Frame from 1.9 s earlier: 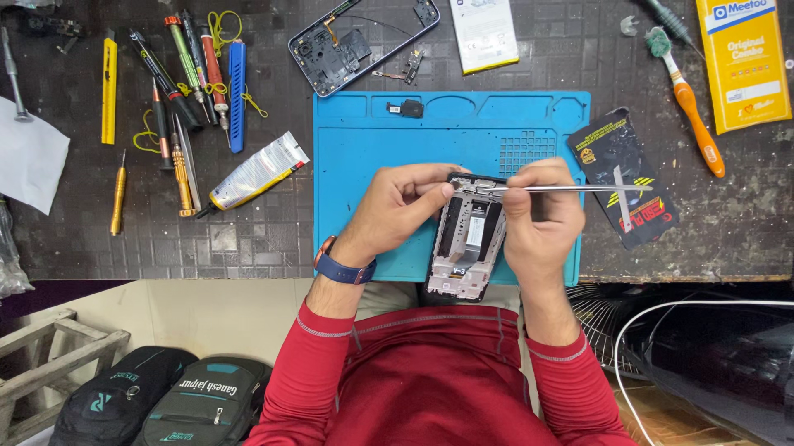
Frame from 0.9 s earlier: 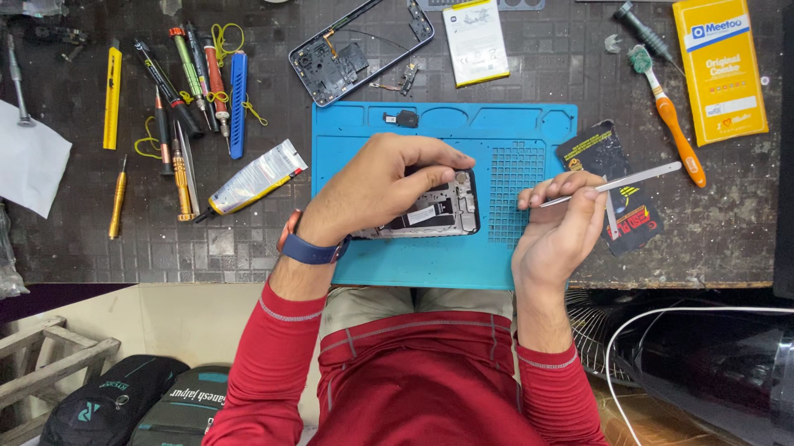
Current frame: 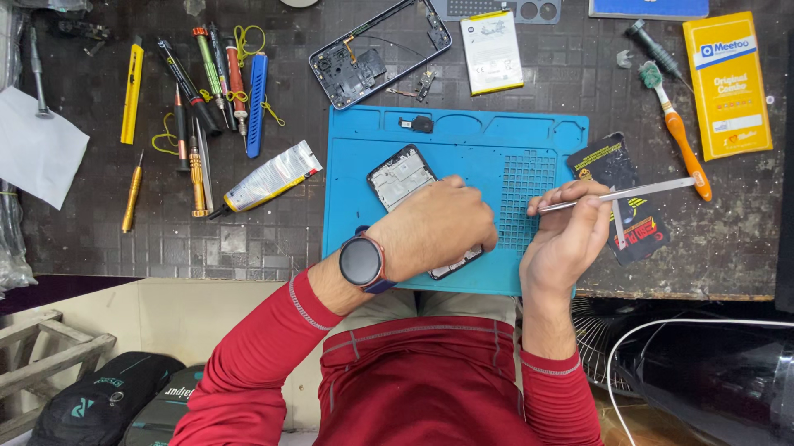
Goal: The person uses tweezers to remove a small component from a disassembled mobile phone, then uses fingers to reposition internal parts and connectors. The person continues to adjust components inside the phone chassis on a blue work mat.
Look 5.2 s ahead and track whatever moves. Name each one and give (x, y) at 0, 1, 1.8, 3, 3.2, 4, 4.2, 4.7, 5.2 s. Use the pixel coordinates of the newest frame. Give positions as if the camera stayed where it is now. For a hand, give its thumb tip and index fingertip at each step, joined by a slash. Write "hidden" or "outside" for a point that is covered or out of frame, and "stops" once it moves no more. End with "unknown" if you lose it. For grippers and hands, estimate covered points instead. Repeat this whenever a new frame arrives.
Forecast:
silver tweezers: (614, 196) (564, 156) (595, 154) (595, 262) (639, 240) (532, 106) (564, 113) (601, 168) (535, 216)
small circuit board: (426, 84) (426, 84) hidden (495, 218) (485, 253) (490, 287) (518, 308) (511, 391) (418, 245)
left hand: (469, 242)/(473, 250) (480, 247)/(483, 230) (426, 75)/(410, 78) (487, 223)/(488, 214) (478, 256)/(487, 252) (481, 288)/(481, 271) (510, 310)/(523, 293) (507, 391)/(518, 384) (410, 249)/(403, 242)
right hand: (596, 195)/(572, 197) (549, 189)/(572, 144) (571, 189)/(597, 151) (515, 206)/(548, 242) (548, 189)/(574, 225) (526, 126)/(533, 130) (555, 140)/(549, 146) (558, 191)/(554, 176) (502, 234)/(498, 220)

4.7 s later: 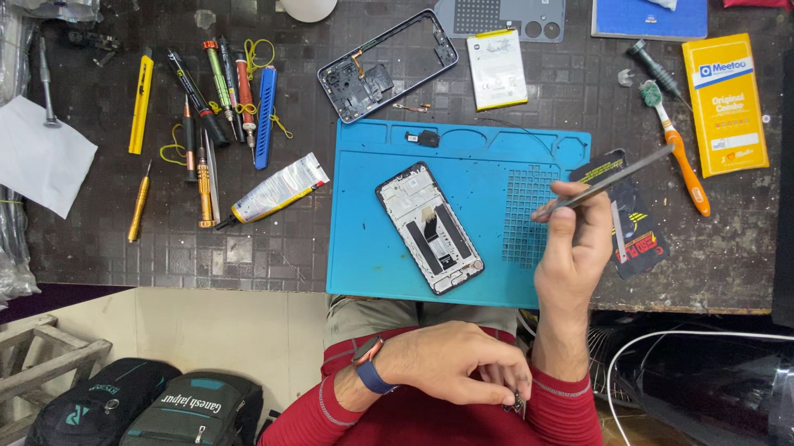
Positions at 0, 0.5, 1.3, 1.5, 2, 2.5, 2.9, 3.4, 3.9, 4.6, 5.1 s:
silver tweezers: (604, 182) (538, 228) (562, 274) (566, 292) (553, 299) (567, 294) (573, 264) (558, 283) (538, 311) (542, 275) (539, 257)
small circuit board: (516, 403) (423, 257) (457, 247) (455, 251) (453, 248) (433, 250) (434, 244) (431, 240) (445, 244) (451, 244) (452, 249)
left hand: (511, 402)/(522, 395) (415, 259)/(409, 252) (447, 246)/(463, 222) (446, 243)/(467, 234) (441, 235)/(455, 231) (421, 245)/(420, 243) (421, 247)/(423, 241) (420, 234)/(432, 229) (432, 239)/(450, 234) (442, 240)/(453, 227) (442, 242)/(454, 227)
right hand: (561, 204)/(558, 189) (506, 245)/(502, 231) (522, 268)/(531, 255) (519, 278)/(550, 269) (509, 283)/(532, 272) (526, 284)/(547, 273) (544, 256)/(560, 247) (516, 271)/(536, 259) (494, 286)/(512, 280) (500, 273)/(524, 254) (502, 261)/(521, 247)

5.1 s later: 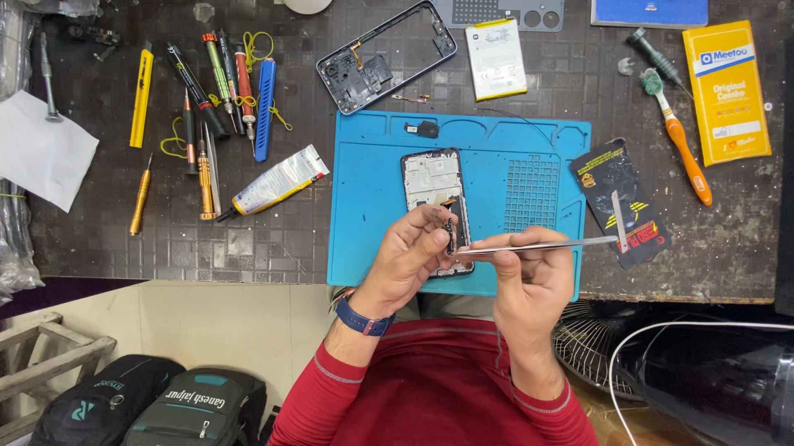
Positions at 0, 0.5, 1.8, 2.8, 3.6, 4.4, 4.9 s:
silver tweezers: (537, 247) (541, 268) (502, 327) (523, 318) (530, 305) (532, 287) (534, 286)
right hand: (500, 251)/(519, 237) (498, 261)/(518, 247) (466, 284)/(489, 288) (486, 292)/(514, 285) (484, 282)/(505, 271) (483, 268)/(506, 260) (484, 269)/(508, 259)

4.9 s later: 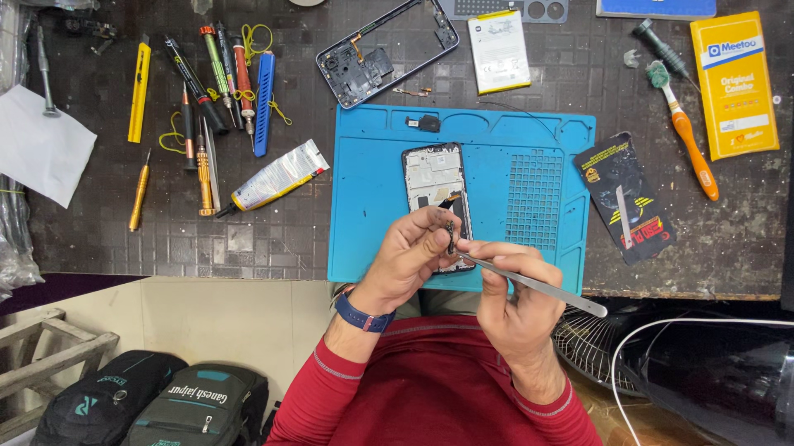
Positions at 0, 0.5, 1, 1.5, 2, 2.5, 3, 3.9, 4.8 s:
silver tweezers: (532, 284) (534, 277) (509, 327) (551, 357) (379, 351) (374, 337) (376, 342) (432, 346) (509, 254)
small circuit board: (450, 239) (451, 240) (458, 243) (476, 253) (500, 265) (499, 265) (499, 266) (446, 225) (436, 221)
left hand: (442, 233)/(454, 223) (443, 234)/(456, 224) (453, 238)/(464, 231) (473, 254)/(483, 241) (497, 274)/(509, 260) (495, 275)/(506, 264) (494, 275)/(505, 263) (440, 219)/(451, 205) (429, 211)/(444, 204)
right hand: (481, 267)/(506, 256) (484, 259)/(505, 249) (467, 270)/(491, 280) (512, 316)/(531, 317) (370, 359)/(393, 298) (372, 346)/(388, 302) (372, 347)/(389, 305) (439, 345)/(420, 326) (475, 243)/(482, 235)

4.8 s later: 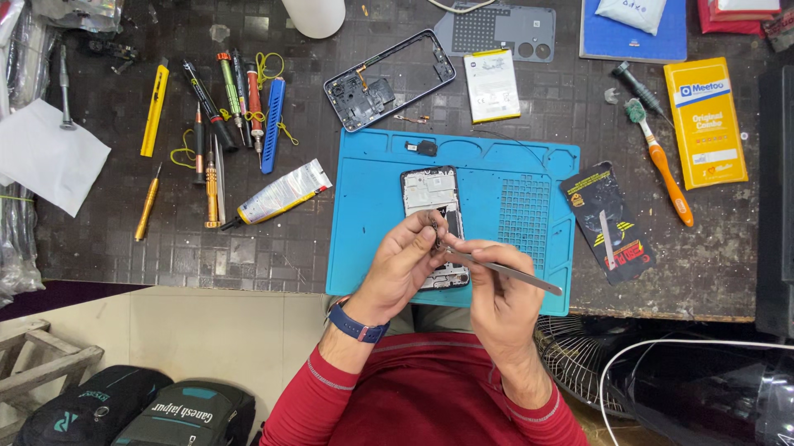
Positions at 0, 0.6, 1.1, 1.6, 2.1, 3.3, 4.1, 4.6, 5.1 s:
silver tweezers: (504, 270) (501, 267) (506, 246) (499, 280) (467, 305) (476, 296) (487, 303) (490, 301) (504, 291)
right hand: (472, 260)/(479, 252) (471, 257)/(477, 248) (465, 248)/(482, 236) (458, 255)/(480, 256) (442, 263)/(463, 277) (442, 263)/(465, 268) (446, 268)/(468, 268) (448, 266)/(467, 266) (457, 268)/(482, 255)

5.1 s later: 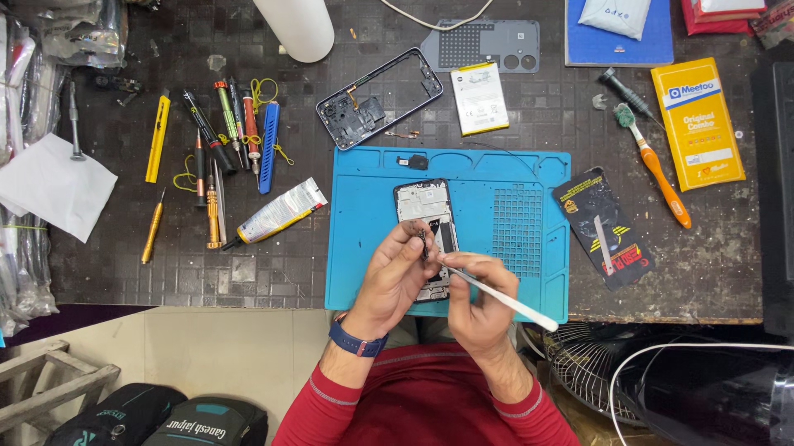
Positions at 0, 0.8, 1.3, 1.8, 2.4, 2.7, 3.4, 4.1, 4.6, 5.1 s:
silver tweezers: (499, 296) (512, 193) stops
small circuit board: (423, 247) (440, 260) (460, 277) (462, 295) (447, 296) (447, 294) stops
left hand: (415, 242)/(426, 232) (442, 261)/(445, 239) (447, 273)/(446, 247) (425, 269)/(422, 263) (431, 275)/(428, 258) (429, 277)/(428, 262) (434, 284)/(431, 265) (439, 298)/(437, 273) (444, 289)/(441, 271) (449, 283)/(444, 264)
right hand: (451, 275)/(475, 262) (491, 265)/(509, 233) (471, 282)/(483, 272) (475, 303)/(485, 294) (461, 299)/(468, 291) (461, 298)/(470, 289) (460, 296)/(467, 285) (462, 297)/(466, 289) (471, 297)/(475, 290) (471, 299)/(468, 284)

